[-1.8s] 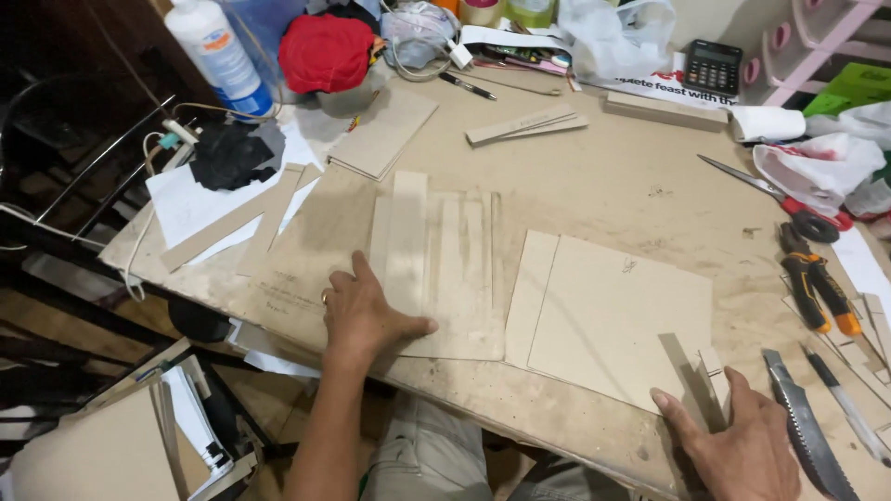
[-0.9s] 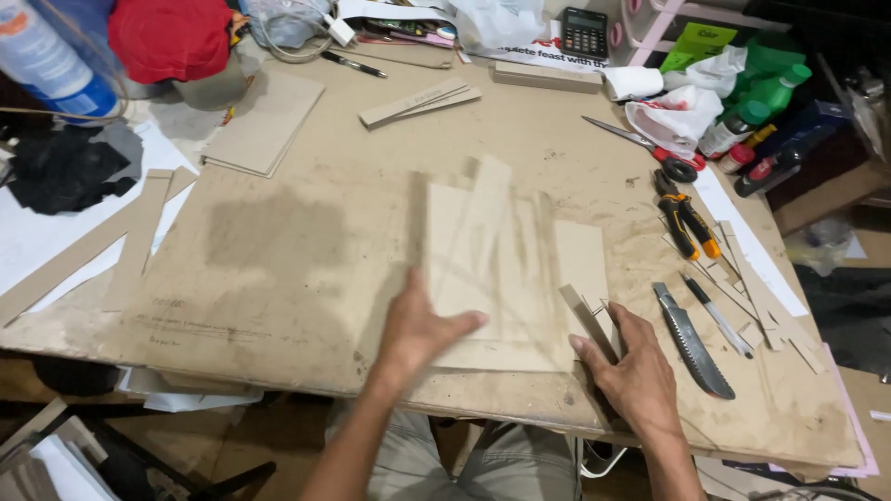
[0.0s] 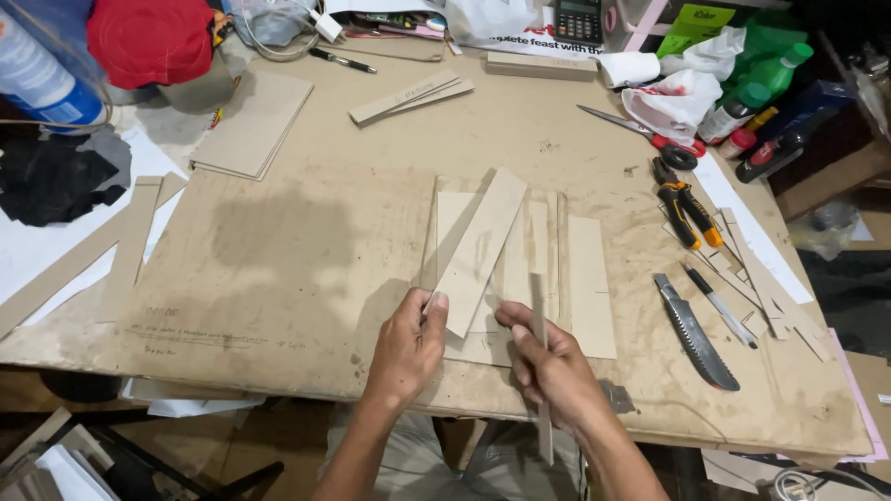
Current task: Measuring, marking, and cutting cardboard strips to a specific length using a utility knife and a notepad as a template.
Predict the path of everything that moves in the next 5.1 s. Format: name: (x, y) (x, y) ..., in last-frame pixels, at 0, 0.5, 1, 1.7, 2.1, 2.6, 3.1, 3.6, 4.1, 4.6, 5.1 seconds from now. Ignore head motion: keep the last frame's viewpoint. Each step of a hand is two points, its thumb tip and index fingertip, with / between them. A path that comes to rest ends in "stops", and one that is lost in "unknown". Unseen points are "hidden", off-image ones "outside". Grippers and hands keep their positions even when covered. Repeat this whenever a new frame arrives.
long wide cardboard guide strip: (480, 252) (511, 265) (434, 240) (461, 263) (469, 256) (493, 259) (492, 260) (497, 258) stops
narrow cardboard gauge strip with black marks: (542, 369) (588, 380) (617, 327) (598, 323) stops
left hand: (444, 297)/(443, 320) (481, 313)/(481, 335) (442, 338)/(439, 322) (459, 357)/(451, 333) (447, 339)/(446, 324) (489, 346)/(481, 320) (506, 358)/(515, 325) (508, 354)/(520, 322) (509, 354)/(517, 323) stops
right hand: (516, 330)/(499, 311) (562, 337)/(554, 315) (603, 323)/(597, 298) (557, 332)/(545, 308) stops

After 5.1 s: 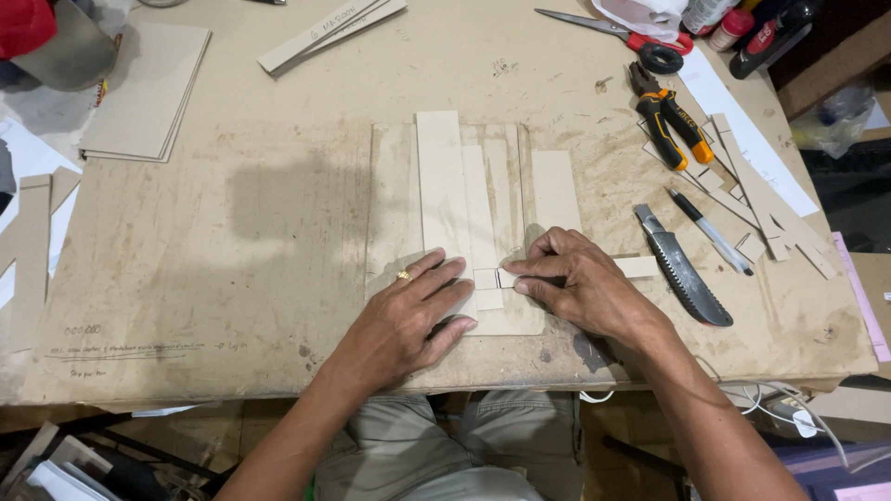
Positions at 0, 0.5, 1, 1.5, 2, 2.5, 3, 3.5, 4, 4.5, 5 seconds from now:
narrow cardboard gauge strip with black marks: (565, 273) (565, 272) (582, 185) (543, 148) (543, 147) (544, 149) (543, 146) (545, 148) (573, 218) (571, 280) (570, 281)
left hand: (472, 322)/(476, 288) (473, 323)/(476, 289) (459, 306)/(473, 223) (461, 302)/(470, 203) (462, 300)/(470, 205) (461, 306)/(471, 206) (465, 311)/(463, 196) stops
right hand: (519, 287)/(503, 269) (519, 287)/(504, 271) (536, 194)/(525, 176) (505, 163)/(489, 148) (503, 164)/(489, 147) (503, 166)/(489, 148) (502, 164)/(489, 147) (503, 165)/(488, 149) (526, 250)/(519, 239) (526, 300)/(513, 282) (522, 298)/(508, 282)

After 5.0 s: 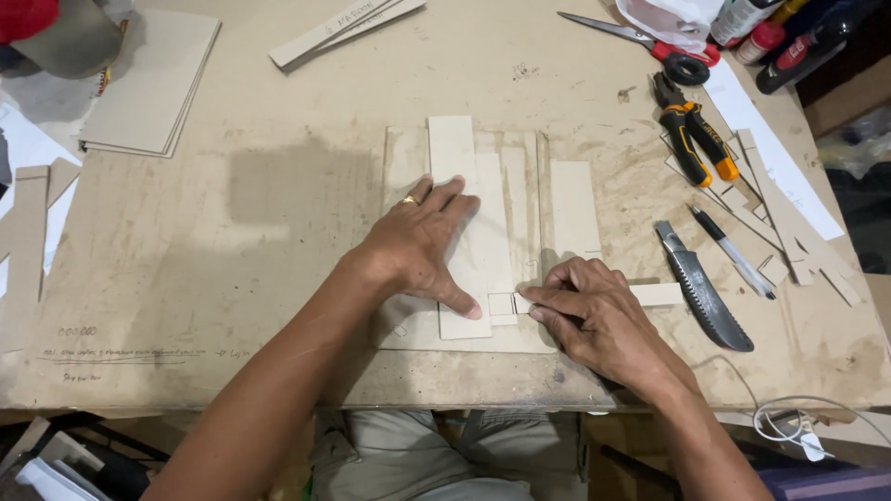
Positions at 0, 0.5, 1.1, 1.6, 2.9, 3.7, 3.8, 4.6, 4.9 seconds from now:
narrow cardboard gauge strip with black marks: (585, 299) (586, 298) (586, 299) (587, 298) (562, 160) stops
left hand: (474, 324)/(473, 206) (471, 327)/(471, 207) (473, 326)/(475, 205) (473, 323)/(474, 205) (481, 317)/(476, 187) (482, 327)/(488, 196) stops
right hand: (534, 315)/(520, 297) (535, 313)/(520, 297) (536, 312)/(521, 299) (537, 312)/(523, 299) (520, 171)/(506, 157) stops

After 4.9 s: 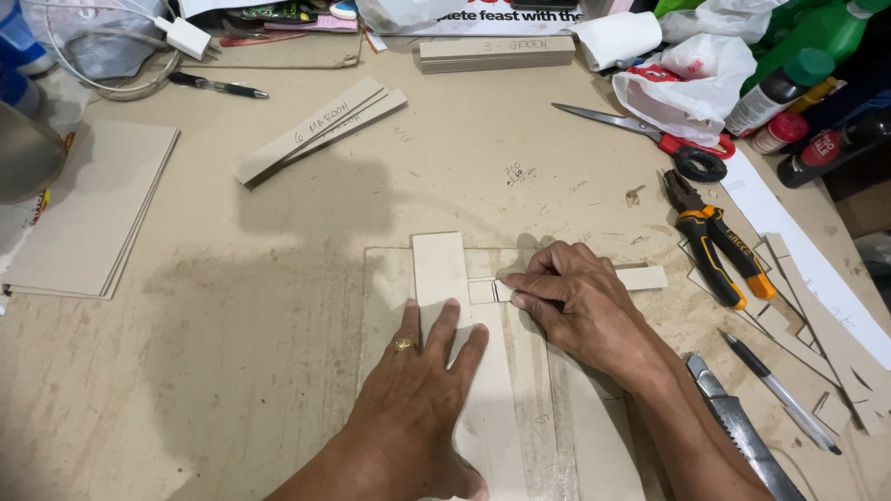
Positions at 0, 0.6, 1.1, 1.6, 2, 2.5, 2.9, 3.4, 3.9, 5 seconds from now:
narrow cardboard gauge strip with black marks: (567, 285) (567, 285) (568, 284) (623, 449) (612, 468) (611, 467) (612, 472) stops
left hand: (479, 499)/(484, 327) outside/(482, 327) (488, 500)/(470, 322) outside/(466, 338) stops
right hand: (518, 301)/(500, 281) (518, 300)/(501, 280) (520, 301)/(503, 281) (564, 481)/(546, 447) (554, 494)/(535, 472) stops

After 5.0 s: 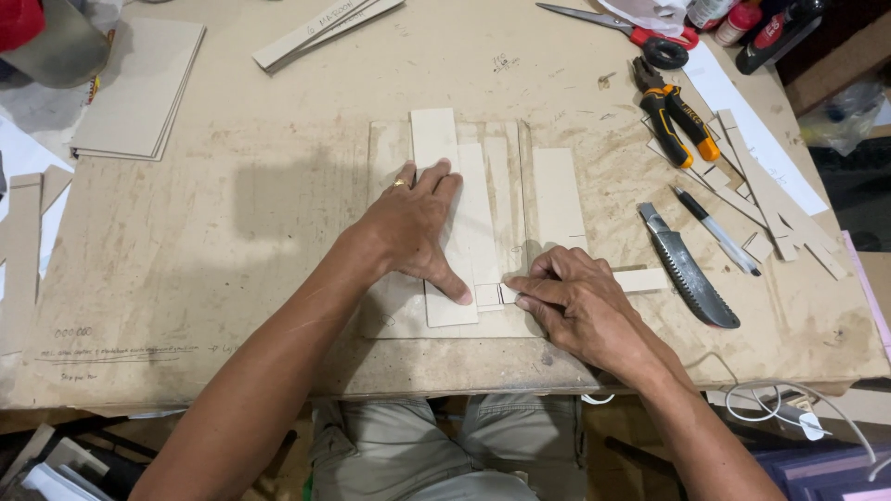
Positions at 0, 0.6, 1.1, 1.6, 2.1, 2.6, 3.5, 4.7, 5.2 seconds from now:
narrow cardboard gauge strip with black marks: (571, 287) (572, 286) (699, 200) (690, 204) stops
gray and black utility knife: (688, 270) (688, 270) (659, 269) (629, 267) (479, 188) (471, 175) (502, 357) (466, 176) (474, 234)
left hand: (468, 312)/(454, 182) (466, 309)/(455, 182) (462, 302)/(454, 182) (458, 295)/(452, 175) (450, 298)/(446, 177) (443, 293)/(443, 173) (453, 300)/(451, 176) (446, 297)/(445, 177) (436, 290)/(446, 178)
right hand: (521, 303)/(506, 289) (521, 301)/(509, 288) (648, 228)/(662, 201) (614, 288)/(637, 237) (474, 199)/(480, 166) (462, 186)/(469, 158) (497, 392)/(502, 330) (461, 187)/(467, 157) (472, 248)/(471, 215)

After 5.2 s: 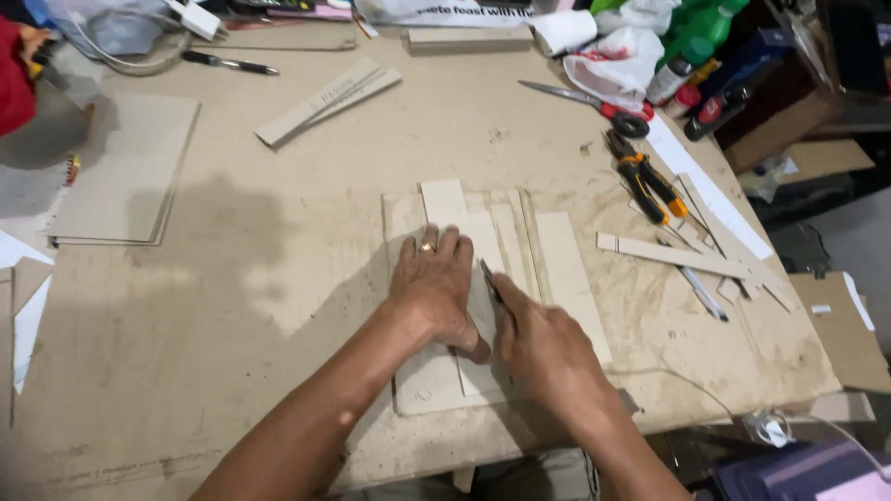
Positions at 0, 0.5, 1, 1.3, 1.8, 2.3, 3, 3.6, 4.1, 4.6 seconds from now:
rectangular cardboard piece: (489, 289) (489, 289) (489, 289) (489, 289) (489, 289) (489, 289) (489, 289) (489, 289) (489, 289) (497, 310)
gray and black utility knife: (496, 296) (529, 415) (507, 262) (488, 239) (487, 257) (529, 410) (492, 241) (491, 291) (539, 293) (560, 328)
left hand: (471, 356)/(465, 245) (486, 364)/(466, 250) (488, 366)/(468, 242) (488, 367)/(465, 248) (483, 366)/(465, 247) (487, 364)/(467, 251) (491, 369)/(465, 249) (480, 367)/(465, 248) (488, 368)/(464, 239) (517, 364)/(492, 328)
right hand: (508, 315)/(496, 280) (542, 456)/(537, 399) (514, 282)/(511, 244) (495, 257)/(490, 226) (495, 272)/(486, 244) (541, 458)/(536, 389) (498, 260)/(491, 225) (502, 304)/(490, 273) (502, 334)/(539, 271) (532, 358)/(553, 316)

